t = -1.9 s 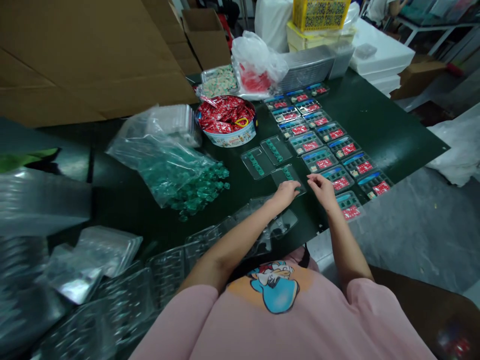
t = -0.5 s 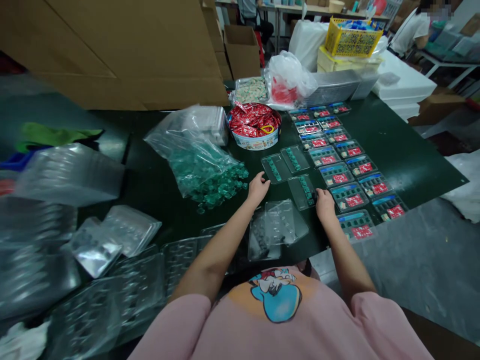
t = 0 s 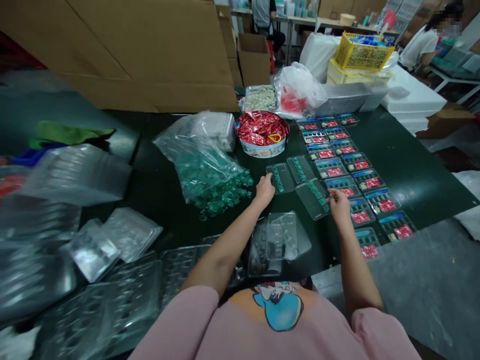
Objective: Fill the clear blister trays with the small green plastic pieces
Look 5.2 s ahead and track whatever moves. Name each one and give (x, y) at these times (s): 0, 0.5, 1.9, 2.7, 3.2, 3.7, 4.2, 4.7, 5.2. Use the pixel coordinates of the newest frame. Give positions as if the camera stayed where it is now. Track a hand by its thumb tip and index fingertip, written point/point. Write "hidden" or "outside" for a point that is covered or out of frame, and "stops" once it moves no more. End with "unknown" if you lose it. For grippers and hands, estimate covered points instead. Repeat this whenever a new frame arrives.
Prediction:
clear blister tray with green pieces: (314, 198) (302, 170) stops
small green plastic piece: hidden hidden hidden (248, 181) (249, 186) (263, 216) (265, 200) (268, 193) (272, 193)
left hand: (270, 187)/(272, 174) (263, 210)/(267, 202) (247, 216)/(249, 208) (235, 201)/(239, 197) (248, 190)/(249, 183) (262, 220)/(262, 216) (265, 204)/(265, 197) (265, 193)/(268, 194) (269, 195)/(273, 195)
right hand: (332, 198)/(327, 190) (304, 180)/(302, 175) (271, 187)/(268, 187) (251, 184)/(248, 181) (249, 188)/(248, 185) (263, 218)/(267, 216) (262, 203)/(267, 205) (271, 194)/(268, 192) (273, 193)/(271, 190)

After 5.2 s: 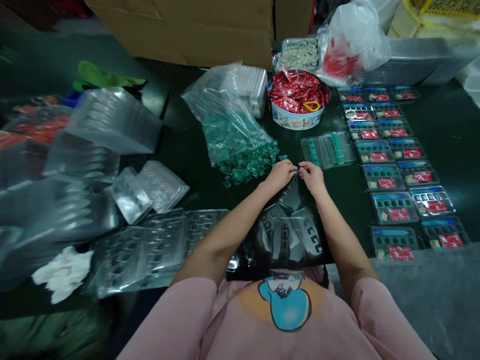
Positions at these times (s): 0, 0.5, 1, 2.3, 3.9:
right hand: (300, 169)/(297, 165) (313, 177)/(311, 175) (310, 174)/(306, 174) stops

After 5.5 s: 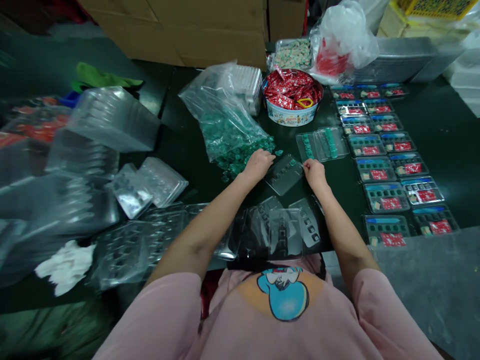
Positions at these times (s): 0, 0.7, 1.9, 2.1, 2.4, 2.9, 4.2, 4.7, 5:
small green plastic piece: hidden hidden (274, 150) (280, 156) (281, 163) (281, 165) (289, 164) (289, 164) hidden
left hand: (274, 161)/(277, 157) (288, 166)/(292, 164) (271, 155)/(274, 146) (277, 159)/(280, 152) (279, 165)/(280, 158) (278, 165)/(276, 158) (282, 173)/(286, 168) stops
right hand: (306, 167)/(302, 166) (305, 168)/(301, 166) (279, 154)/(277, 151) (279, 161)/(280, 156) (280, 168)/(282, 163) (280, 166)/(284, 162) (298, 161)/(300, 161) (296, 160)/(297, 160) (276, 158)/(271, 156)

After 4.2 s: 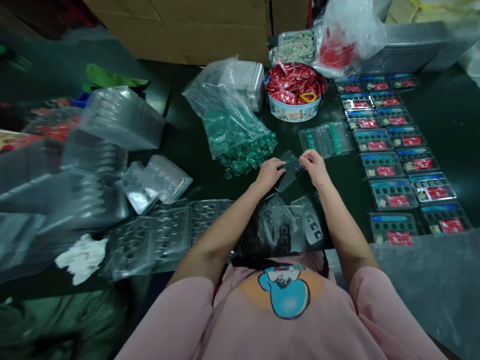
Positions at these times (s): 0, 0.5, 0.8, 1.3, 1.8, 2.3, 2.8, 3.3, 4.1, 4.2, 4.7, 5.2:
clear blister tray: (287, 171) (287, 170) (281, 171) (279, 177) (279, 177) (279, 177) (286, 171) (283, 174) (280, 181) (280, 181) (280, 181) (284, 175)
small green plastic piece: hidden hidden hidden (267, 151) (271, 161) (273, 158) (283, 167) hidden hidden hidden hidden hidden
small green plastic piece: hidden hidden hidden hidden hidden hidden hidden (274, 155) (273, 163) (273, 166) (280, 169) (278, 172)
left hand: (284, 169)/(288, 164) (284, 170)/(287, 167) (282, 171)/(285, 165) (254, 159)/(255, 155) (270, 156)/(267, 159) (272, 162)/(270, 159) (280, 174)/(282, 169) (280, 175)/(283, 169) (273, 167)/(271, 159) (274, 169)/(273, 160) (279, 174)/(281, 167) (274, 176)/(275, 170)
right hand: (300, 157)/(303, 157) (298, 156)/(300, 156) (278, 154)/(273, 152) (267, 154)/(267, 153) (272, 161)/(266, 159) (278, 159)/(275, 156) (292, 160)/(288, 158) (277, 157)/(272, 155) (273, 171)/(273, 165) (273, 175)/(274, 169) (274, 169)/(281, 171) (284, 169)/(285, 168)

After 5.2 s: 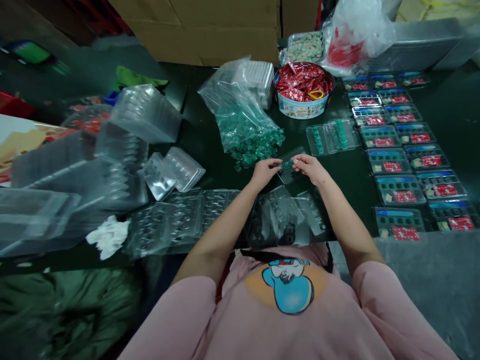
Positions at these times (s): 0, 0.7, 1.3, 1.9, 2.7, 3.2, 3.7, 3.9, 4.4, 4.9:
small green plastic piece: hidden hidden hidden hidden hidden hidden hidden (266, 143) (283, 162) (312, 183)
left hand: (281, 169)/(282, 163) (282, 170)/(285, 167) (283, 171)/(286, 170) (280, 173)/(284, 168) (278, 172)/(284, 170) (283, 171)/(285, 171) (285, 172)/(286, 169) (278, 169)/(281, 167) (284, 162)/(283, 158) (311, 185)/(309, 181)
right hand: (291, 161)/(292, 161) (292, 163)/(292, 162) (294, 162)/(294, 161) (292, 166)/(291, 165) (287, 174)/(283, 171) (289, 171)/(284, 167) (271, 147)/(265, 145) (271, 148)/(266, 145) (285, 166)/(284, 163) (316, 187)/(314, 184)

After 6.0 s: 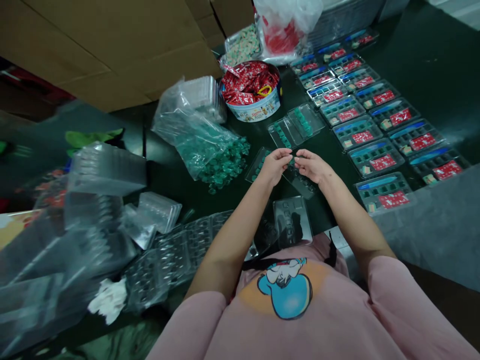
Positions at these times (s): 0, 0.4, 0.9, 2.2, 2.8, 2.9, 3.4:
clear blister tray: (301, 181) (301, 181) (301, 177) (299, 167) (296, 165) (295, 165) (300, 161)
small green plastic piece: (293, 156) (293, 160) (296, 165) (291, 159) (291, 159) (291, 159) hidden
small green plastic piece: hidden hidden hidden hidden (269, 169) (276, 168) (297, 167)
left hand: (294, 156)/(290, 153) (292, 163)/(292, 157) (292, 169)/(294, 164) (245, 178)/(246, 170) (271, 175)/(270, 166) (282, 173)/(280, 167) (301, 176)/(298, 164)
right hand: (293, 160)/(298, 156) (292, 160)/(300, 157) (301, 162)/(303, 161) (306, 176)/(303, 169) (292, 170)/(289, 166) (300, 167)/(298, 163) (298, 170)/(299, 167)

